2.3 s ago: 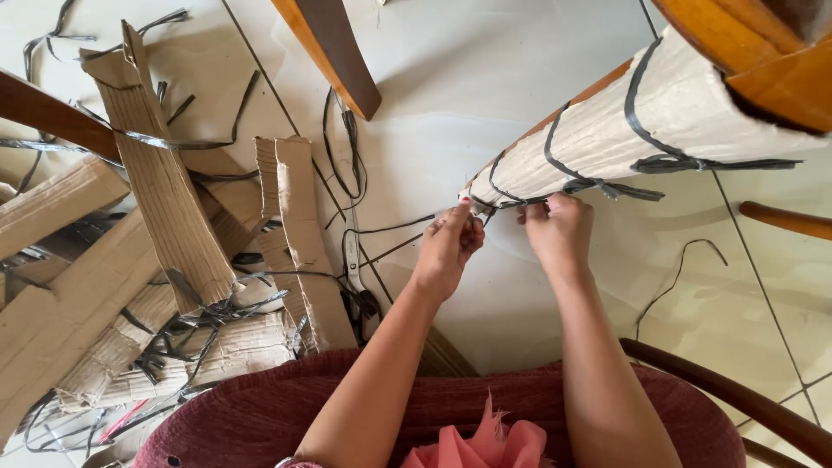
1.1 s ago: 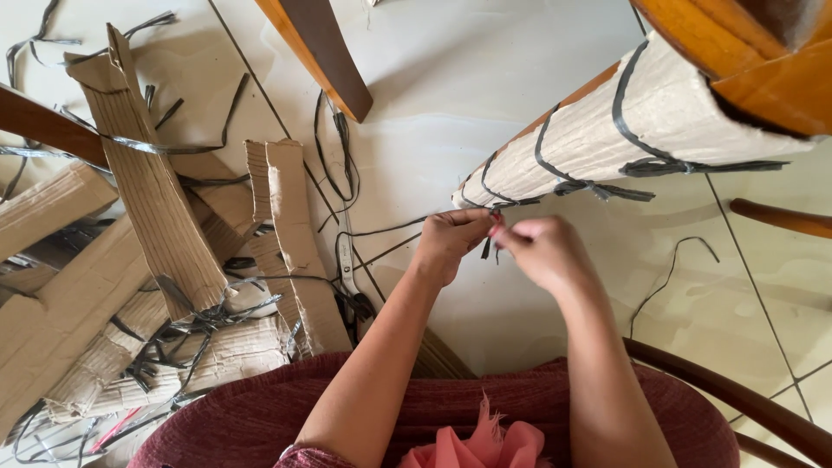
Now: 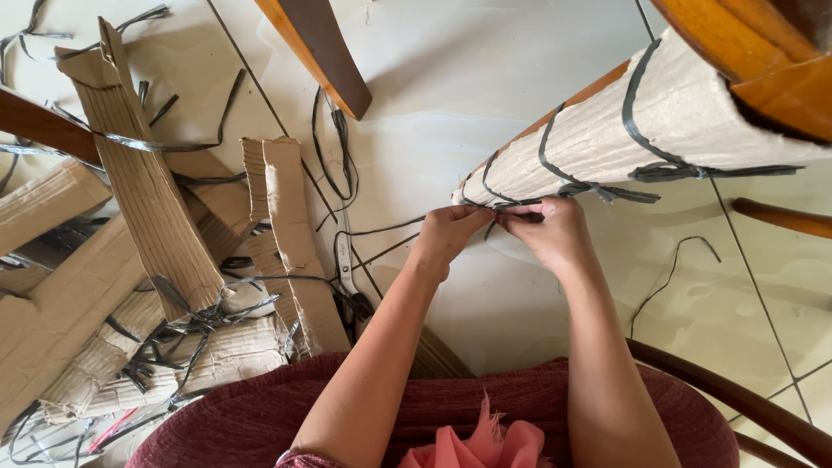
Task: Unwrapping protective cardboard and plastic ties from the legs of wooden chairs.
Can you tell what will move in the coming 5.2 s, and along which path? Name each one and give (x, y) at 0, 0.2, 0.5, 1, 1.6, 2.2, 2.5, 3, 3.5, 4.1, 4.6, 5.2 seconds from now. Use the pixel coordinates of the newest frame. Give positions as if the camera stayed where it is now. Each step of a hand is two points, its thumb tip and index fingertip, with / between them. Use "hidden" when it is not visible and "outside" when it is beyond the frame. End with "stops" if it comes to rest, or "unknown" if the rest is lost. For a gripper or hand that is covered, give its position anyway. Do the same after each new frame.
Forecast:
round wooden table: (761, 65) (761, 65) (761, 65) (761, 65) (761, 65) (761, 65) (761, 65) (761, 65) outside outside outside outside
black plastic tie: (494, 217) (494, 213) (494, 213) (491, 214) (494, 211) (494, 210) (495, 210) (494, 208) (560, 212) hidden hidden hidden
left hand: (492, 214)/(487, 214) (491, 216)/(486, 217) (493, 219)/(487, 218) (488, 225)/(483, 224) (487, 221)/(488, 219) (472, 224)/(469, 222) (471, 224)/(468, 221) (473, 223)/(468, 218) (554, 214)/(561, 212) (584, 272)/(576, 194) (571, 275)/(554, 203) (548, 242)/(501, 141)
right hand: (500, 220)/(503, 212) (501, 214)/(505, 212) (503, 214)/(498, 212) (501, 217)/(505, 212) (496, 214)/(503, 208) (504, 212)/(503, 211) (509, 203)/(512, 207) (516, 199)/(527, 202) outside outside outside (793, 346)/outside

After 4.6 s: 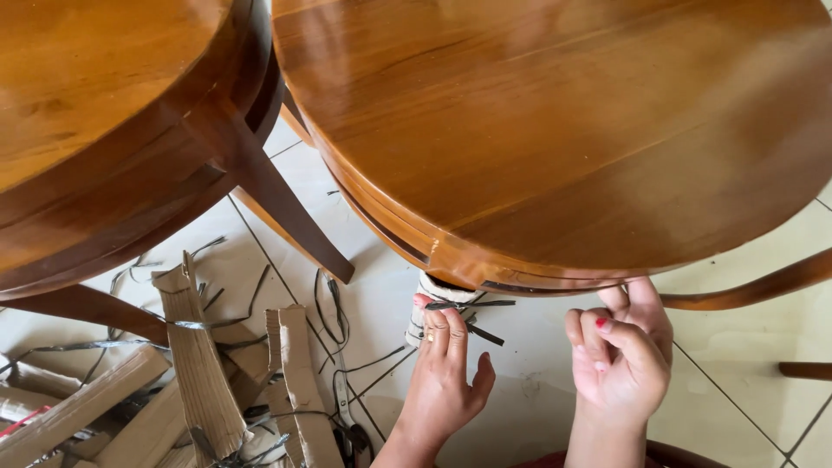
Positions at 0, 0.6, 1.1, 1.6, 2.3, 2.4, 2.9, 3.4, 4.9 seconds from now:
round wooden table: (553, 137) (585, 143) (581, 155) (584, 153) (540, 148) (543, 140) (562, 153) (599, 147) (541, 130)
left hand: (485, 356)/(457, 310) (459, 335)/(409, 280) (429, 310)/(375, 250) (521, 377)/(480, 335) (500, 367)/(490, 317) (479, 356)/(473, 303) (499, 393)/(478, 330) (491, 369)/(487, 306) (421, 324)/(373, 248)
right hand: (602, 325)/(600, 297) (560, 357)/(565, 292) (499, 380)/(523, 299) (681, 329)/(707, 320) (594, 296)/(629, 279) (577, 295)/(622, 290) (578, 318)/(623, 309) (590, 320)/(633, 326) (458, 315)/(480, 295)

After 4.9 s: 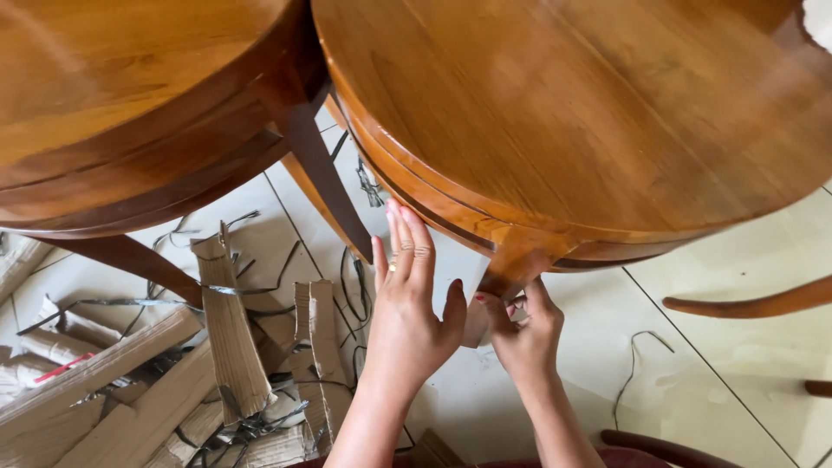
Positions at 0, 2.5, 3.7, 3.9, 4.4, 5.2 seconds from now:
round wooden table: (578, 117) (577, 143) stops
long folded cardboard strip: (230, 322) (327, 375) (501, 295) (497, 291) stops
black plastic tie with frayed ends: hidden (380, 421) (550, 278) (565, 277) (558, 300) (564, 277)
left hand: (452, 290)/(413, 212) outside (475, 310)/(466, 287) (489, 319)/(464, 280) (482, 304)/(452, 278) (479, 319)/(463, 324)
right hand: (483, 292)/(506, 273) (386, 438)/(380, 429) (565, 296)/(574, 278) (602, 292)/(606, 283) (555, 313)/(561, 307) (567, 280)/(572, 275)

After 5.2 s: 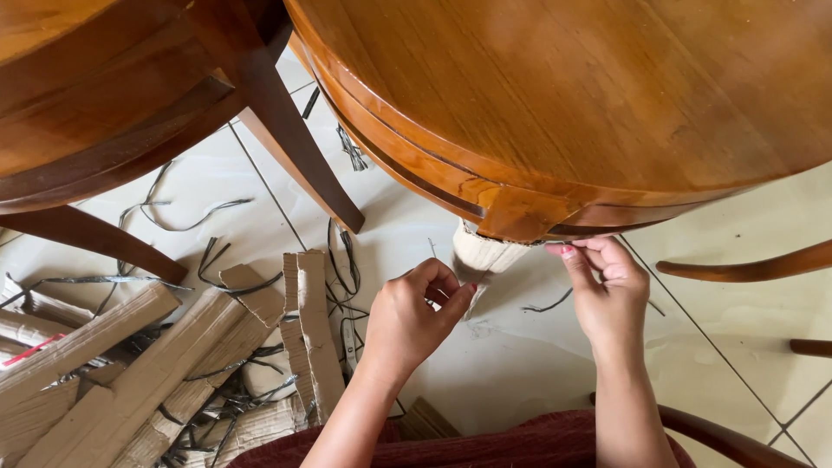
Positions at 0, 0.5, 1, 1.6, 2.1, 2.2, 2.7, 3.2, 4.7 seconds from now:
long folded cardboard strip: (485, 260) (485, 260) (473, 265) (489, 240) stops
black plastic tie with frayed ends: (562, 247) (590, 276) (558, 265) (557, 253) (502, 289) (502, 281) (518, 307) (523, 289) (512, 274)
left hand: (471, 294)/(453, 300) (450, 289)/(438, 291) (438, 241)/(460, 219) (461, 250)/(459, 230) (488, 262)/(506, 251) (477, 263)/(502, 251) (478, 273)/(513, 264) (474, 254)/(504, 259) (501, 263)/(512, 250)
right hand: (564, 250)/(570, 245) (575, 246)/(585, 246) (558, 247)/(559, 240) (560, 247)/(563, 245) (533, 258)/(533, 260) (545, 266)/(536, 266) (509, 310)/(498, 290) (533, 321)/(511, 312) (522, 268)/(518, 271)

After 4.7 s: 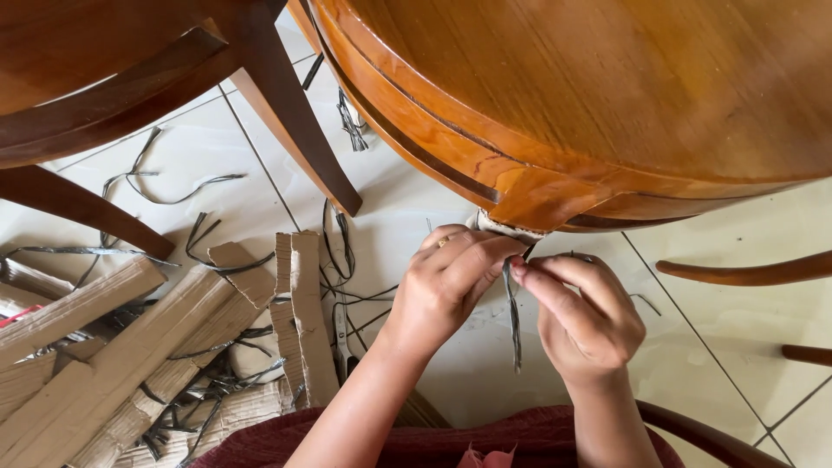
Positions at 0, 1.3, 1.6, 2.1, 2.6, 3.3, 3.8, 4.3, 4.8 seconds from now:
black plastic tie with frayed ends: (515, 270) (526, 258) (503, 261) (501, 248) (504, 259) (535, 268) (540, 248) (523, 254) (518, 256)
left hand: (504, 258)/(517, 245) (485, 284)/(503, 289) (462, 255)/(486, 273) (435, 243)/(460, 257) (515, 264)/(510, 261) (527, 249)/(529, 252) (524, 262)/(529, 263) (512, 266)/(524, 246) (523, 330)/(526, 268)
right hand: (526, 265)/(521, 268) (575, 265)/(561, 278) (543, 308)/(530, 314) (549, 260)/(532, 275) (548, 255)/(531, 274) (546, 279)/(537, 294) (542, 270)/(526, 280) (537, 256)/(539, 259) (536, 275)/(529, 267)

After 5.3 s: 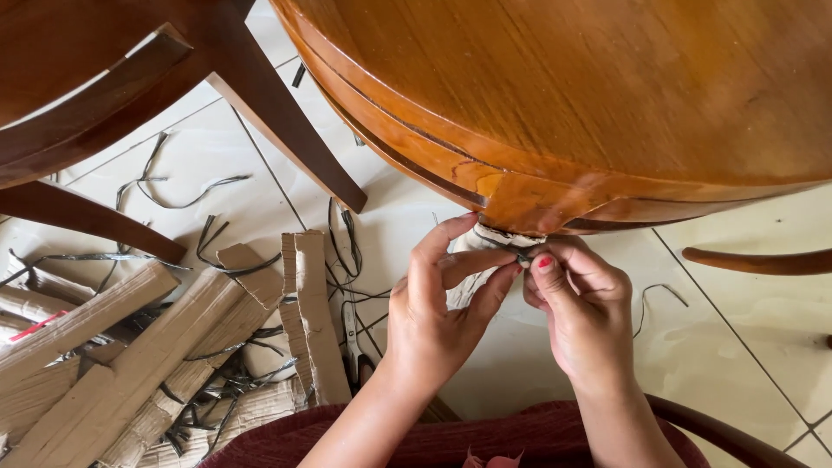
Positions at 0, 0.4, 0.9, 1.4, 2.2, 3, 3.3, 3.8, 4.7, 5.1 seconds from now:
black plastic tie with frayed ends: (523, 254) (520, 256) (514, 261) (512, 249) (515, 238) stops
thin black plastic tie: (345, 243) (345, 243) (345, 243) (345, 243) (345, 243) (358, 268) (504, 346) (596, 279) (436, 208) (434, 225)
left hand: (510, 274)/(465, 224) (509, 270)/(475, 223) (492, 273)/(464, 244) (462, 259)/(446, 248) (475, 466)/(457, 445) (474, 443)/(468, 416) (459, 406)/(437, 378) (412, 322)/(404, 312) (416, 236)/(439, 238) (446, 248)/(434, 207)
right hand: (540, 262)/(528, 260) (540, 263)/(530, 263) (540, 265)/(535, 261) (573, 242)/(557, 250) (425, 369)/(427, 354) (406, 309)/(408, 312) (535, 350)/(539, 353) (626, 291)/(618, 287) (539, 243)/(541, 254) (535, 234)/(537, 245)

